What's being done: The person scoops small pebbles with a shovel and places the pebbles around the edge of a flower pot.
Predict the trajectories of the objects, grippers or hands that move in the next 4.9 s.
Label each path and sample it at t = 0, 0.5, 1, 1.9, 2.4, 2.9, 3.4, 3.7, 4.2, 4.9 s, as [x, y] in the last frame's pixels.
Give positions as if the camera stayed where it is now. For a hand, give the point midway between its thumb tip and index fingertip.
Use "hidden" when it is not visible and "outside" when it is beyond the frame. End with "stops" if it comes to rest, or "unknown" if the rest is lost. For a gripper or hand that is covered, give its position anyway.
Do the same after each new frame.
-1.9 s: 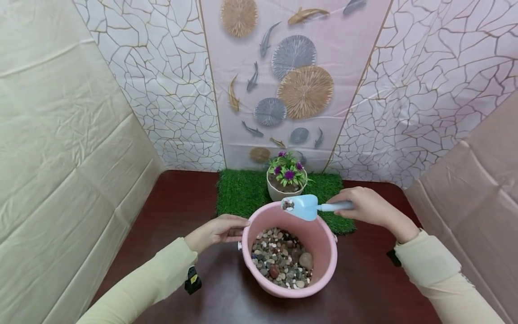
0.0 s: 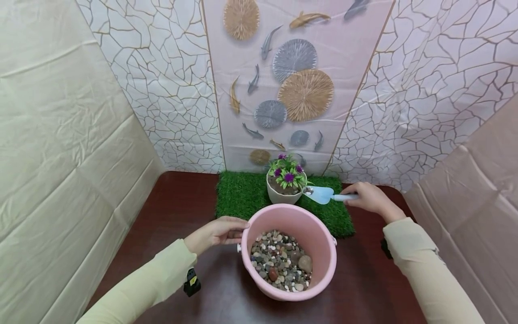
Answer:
light blue shovel: [327, 195] [323, 190] [319, 184] [319, 181] [318, 179] [318, 177] [319, 178] [324, 181] [327, 195] [326, 194]
right hand: [346, 198] [340, 192] [335, 185] [337, 180] [337, 175] [338, 176] [340, 176] [345, 181] [351, 196] [349, 198]

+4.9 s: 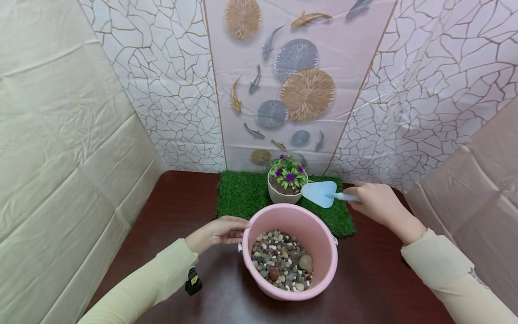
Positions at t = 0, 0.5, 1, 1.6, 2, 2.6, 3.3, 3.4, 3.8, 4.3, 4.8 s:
light blue shovel: [327, 194] [309, 215] [307, 233] [300, 244] [298, 245] [293, 250] [286, 250] [286, 250] [277, 249] [278, 246] [280, 246]
right hand: [351, 198] [336, 217] [333, 234] [316, 243] [314, 245] [312, 247] [310, 249] [310, 249] [301, 249] [301, 244] [305, 242]

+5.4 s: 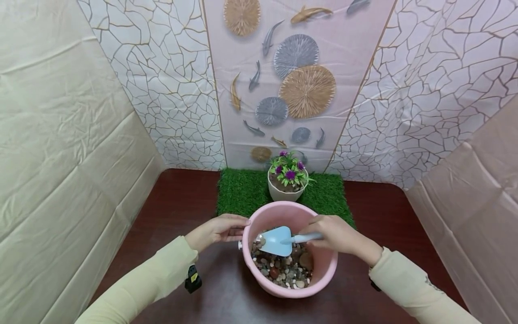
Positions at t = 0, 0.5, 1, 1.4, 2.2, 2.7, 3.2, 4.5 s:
light blue shovel: [284, 241] [289, 233] [298, 221] [309, 210] [327, 192] [333, 183] [334, 178] [325, 175]
scoop of small pebbles: [260, 242] [265, 233] [274, 219] [286, 206] [305, 185] [312, 176] [314, 171] [307, 174]
right hand: [309, 238] [317, 233] [324, 222] [334, 211] [351, 195] [354, 186] [353, 182] [342, 176]

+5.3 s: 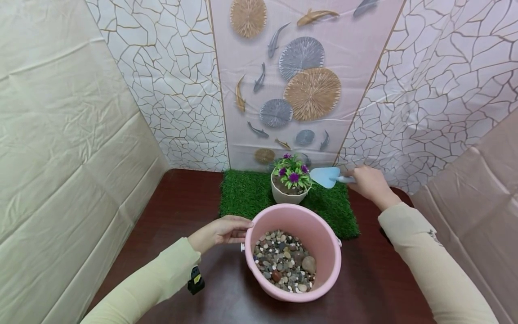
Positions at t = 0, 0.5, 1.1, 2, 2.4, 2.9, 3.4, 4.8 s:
light blue shovel: [331, 177] [328, 175] [307, 192] [298, 232] [296, 252] [287, 255] [283, 255] [290, 246]
right hand: [349, 180] [349, 180] [331, 196] [326, 231] [319, 249] [311, 252] [302, 254] [312, 243]

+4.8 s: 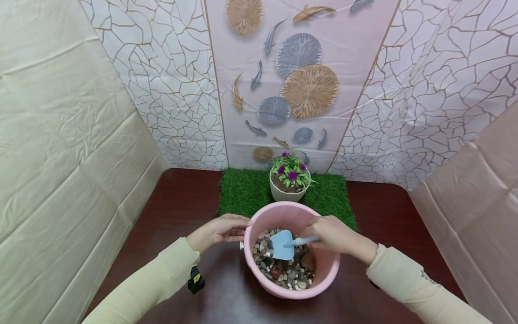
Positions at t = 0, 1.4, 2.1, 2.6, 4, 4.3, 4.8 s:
light blue shovel: [288, 244] [309, 217] [324, 207] [334, 202] [324, 197] [322, 193] [317, 189]
scoop of small pebbles: [267, 245] [286, 216] [302, 203] [313, 197] [305, 194] [303, 191] [300, 190]
right hand: [309, 241] [334, 217] [348, 209] [357, 205] [343, 199] [341, 195] [335, 190]

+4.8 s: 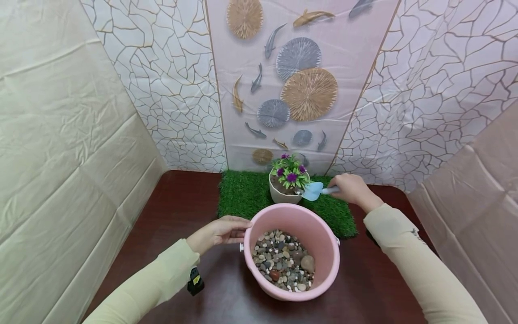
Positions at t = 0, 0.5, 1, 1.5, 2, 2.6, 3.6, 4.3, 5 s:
light blue shovel: [316, 191] [315, 187] [313, 185] [317, 187] [324, 190] [341, 189] [323, 199] [305, 224] [296, 238]
right hand: [334, 191] [333, 188] [336, 186] [341, 188] [348, 194] [362, 193] [348, 203] [330, 227] [321, 237]

